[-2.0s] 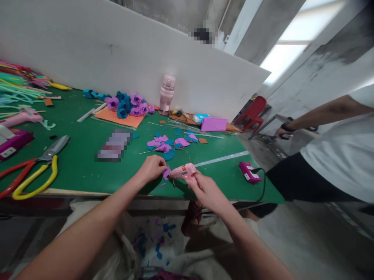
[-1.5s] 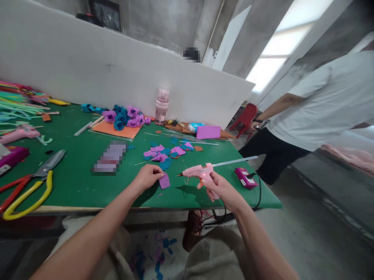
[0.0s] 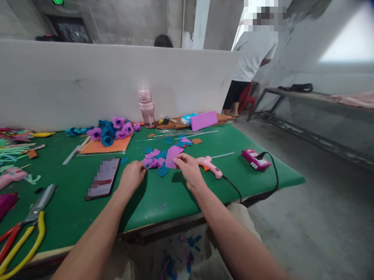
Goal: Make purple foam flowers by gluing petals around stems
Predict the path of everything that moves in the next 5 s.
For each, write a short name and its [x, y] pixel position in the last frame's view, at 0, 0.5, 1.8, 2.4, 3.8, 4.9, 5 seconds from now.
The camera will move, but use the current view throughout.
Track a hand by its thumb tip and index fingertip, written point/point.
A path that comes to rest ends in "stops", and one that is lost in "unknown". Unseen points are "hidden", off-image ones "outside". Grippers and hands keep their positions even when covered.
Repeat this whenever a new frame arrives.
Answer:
purple foam flower on stem: [152, 163] [149, 158] [154, 159] [164, 161] stops
left hand: [144, 170]/[146, 172] [145, 165]/[144, 166] [164, 174]/[159, 173] [168, 176]/[163, 175] stops
right hand: [173, 159]/[176, 161] [176, 157]/[177, 160] [174, 159]/[171, 164] [173, 160]/[171, 165] [169, 161]/[167, 168] [173, 160]/[170, 168] [175, 159]/[172, 167]

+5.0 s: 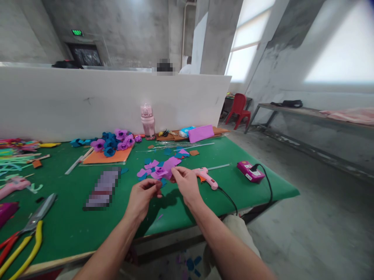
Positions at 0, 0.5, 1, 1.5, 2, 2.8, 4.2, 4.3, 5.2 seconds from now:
purple foam flower on stem: [161, 173] [163, 173] [154, 169] [162, 173] [162, 174] [159, 172] [150, 184] [152, 180] [153, 177]
left hand: [163, 184]/[160, 184] [165, 185]/[162, 185] [161, 182]/[158, 182] [165, 185]/[161, 185] [163, 184]/[160, 184] [163, 182]/[160, 185] [140, 176]/[141, 181] [140, 176]/[141, 180] [155, 185]/[155, 181]
right hand: [172, 169]/[170, 176] [169, 171]/[167, 178] [174, 167]/[172, 174] [168, 171]/[167, 178] [167, 171]/[166, 178] [158, 181]/[158, 173] [153, 191]/[151, 186] [152, 190]/[153, 183] [156, 186]/[159, 177]

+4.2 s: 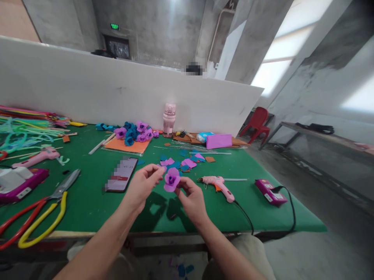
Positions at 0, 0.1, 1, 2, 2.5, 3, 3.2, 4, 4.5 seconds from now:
pink hot glue gun: [218, 184] [218, 184] [218, 184] [218, 184] [218, 184] [218, 184] [218, 184] [216, 182] [215, 171]
purple foam flower on stem: [171, 180] [174, 176] [175, 174] [175, 175] [174, 172] [173, 170] [172, 169] [172, 169] [165, 166]
left hand: [166, 170]/[164, 175] [164, 170]/[163, 174] [177, 182]/[176, 178] [178, 183]/[177, 182] [177, 179]/[176, 177] [177, 178]/[175, 176] [176, 178]/[175, 175] [174, 175]/[174, 173] [170, 172]/[169, 171]
right hand: [174, 188]/[172, 182] [173, 187]/[173, 180] [178, 183]/[179, 175] [178, 183]/[179, 176] [178, 181]/[178, 178] [180, 183]/[177, 177] [181, 181]/[178, 177] [223, 190]/[228, 194] [219, 173]/[213, 177]

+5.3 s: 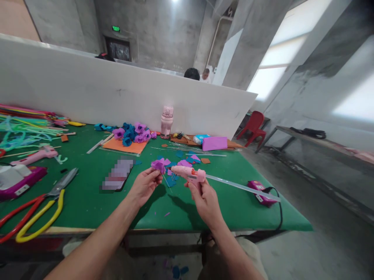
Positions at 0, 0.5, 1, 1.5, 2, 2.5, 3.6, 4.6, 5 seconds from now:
pink hot glue gun: [190, 173] [189, 174] [188, 174] [188, 174] [190, 175] [189, 176] [188, 175] [210, 179] [214, 181]
purple foam flower on stem: [158, 166] [160, 167] [160, 167] [160, 167] [160, 166] [160, 167] [160, 168] [164, 167] [169, 168]
left hand: [162, 171]/[162, 171] [164, 172]/[163, 170] [164, 172]/[164, 170] [165, 172]/[164, 170] [163, 171]/[161, 171] [163, 172]/[163, 171] [164, 173]/[165, 172] [166, 172]/[166, 171] [173, 174]/[172, 174]
right hand: [191, 183]/[186, 182] [189, 185]/[187, 174] [189, 185]/[187, 173] [189, 185]/[187, 172] [192, 185]/[188, 182] [191, 186]/[187, 185] [190, 186]/[187, 188] [213, 182]/[216, 184] [177, 180]/[179, 176]

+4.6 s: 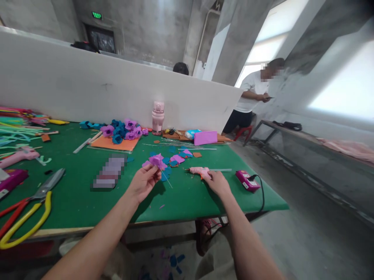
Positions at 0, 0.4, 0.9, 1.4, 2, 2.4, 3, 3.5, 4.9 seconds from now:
purple foam flower on stem: [157, 162] [161, 163] [164, 163] [162, 163] [161, 162] [157, 162] [171, 175] [175, 178] [173, 187]
left hand: [159, 166]/[158, 166] [165, 169]/[165, 168] [168, 172]/[168, 169] [167, 171]/[168, 169] [166, 170]/[165, 166] [162, 169]/[161, 166] [170, 184]/[171, 180] [168, 183]/[170, 177] [169, 180]/[169, 179]
right hand: [203, 174]/[206, 176] [170, 174]/[172, 170] [169, 173]/[169, 172] [170, 174]/[169, 170] [168, 179]/[167, 167] [176, 175]/[175, 172] [167, 187]/[167, 177] [173, 186]/[171, 173] [177, 186]/[172, 172]

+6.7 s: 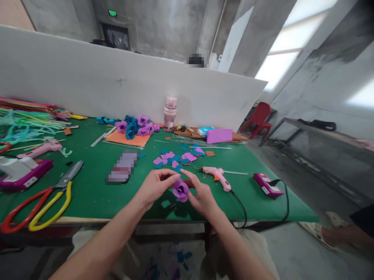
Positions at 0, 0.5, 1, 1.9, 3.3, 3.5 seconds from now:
purple foam flower on stem: [181, 190] [190, 177] [186, 181] [184, 186] [183, 185] [189, 177]
left hand: [180, 175]/[181, 178] [182, 179]/[184, 176] [184, 180]/[182, 178] [171, 169]/[172, 177] [172, 169]/[170, 176] [176, 174]/[174, 179]
right hand: [187, 191]/[181, 171] [183, 183]/[188, 167] [186, 185]/[184, 172] [190, 190]/[184, 168] [191, 193]/[183, 168] [186, 185]/[189, 162]

